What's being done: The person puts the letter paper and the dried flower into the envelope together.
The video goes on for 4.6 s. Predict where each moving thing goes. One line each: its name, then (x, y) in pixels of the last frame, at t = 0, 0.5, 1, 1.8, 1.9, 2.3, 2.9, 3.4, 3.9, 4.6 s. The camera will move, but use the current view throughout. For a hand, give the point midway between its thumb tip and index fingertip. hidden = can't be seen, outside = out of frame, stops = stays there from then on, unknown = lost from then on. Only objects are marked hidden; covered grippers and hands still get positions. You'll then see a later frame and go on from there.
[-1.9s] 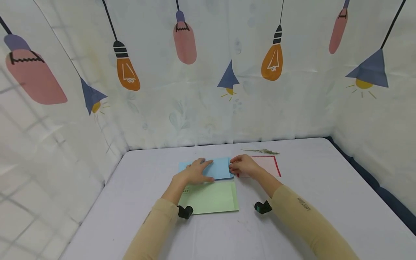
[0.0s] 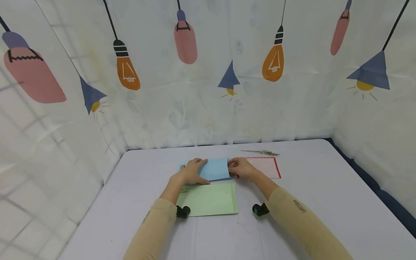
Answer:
right hand: (221, 167) (221, 168) (224, 170) (245, 170) (249, 169) (261, 163) (267, 163) (268, 164) (270, 162) (271, 159)

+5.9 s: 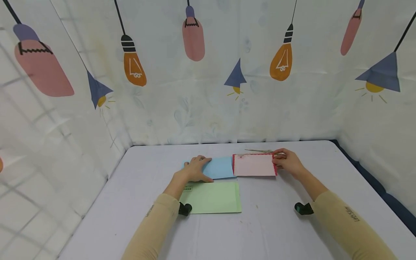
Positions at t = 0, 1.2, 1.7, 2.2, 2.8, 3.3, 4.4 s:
pink letter paper with red border: (254, 165) (245, 166) (240, 166) (236, 166) stops
right hand: (268, 158) (256, 160) (252, 160) (249, 162) (245, 164) (242, 164) (231, 165)

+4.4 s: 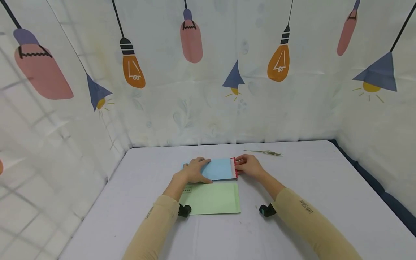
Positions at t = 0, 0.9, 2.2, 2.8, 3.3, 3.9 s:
right hand: (230, 165) (226, 167) (256, 158) (272, 154) stops

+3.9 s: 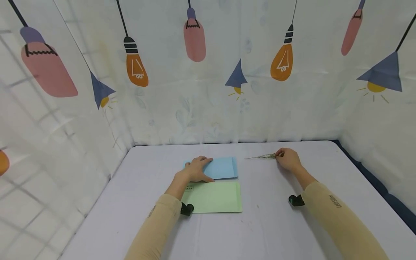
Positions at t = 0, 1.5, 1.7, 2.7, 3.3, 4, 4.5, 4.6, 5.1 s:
dried flower sprig: (266, 156) (267, 152) (262, 155) (252, 168) (244, 167) (238, 168) stops
right hand: (272, 157) (269, 161) (267, 164) (258, 171) (249, 168) (241, 168) (239, 169) stops

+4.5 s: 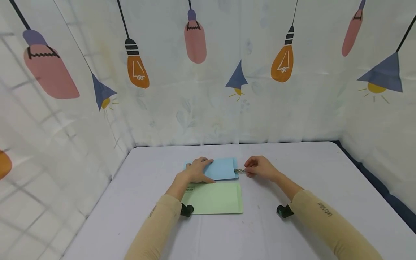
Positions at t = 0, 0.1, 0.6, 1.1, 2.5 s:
right hand: (240, 170) (239, 171) (240, 173) (235, 171) (229, 169)

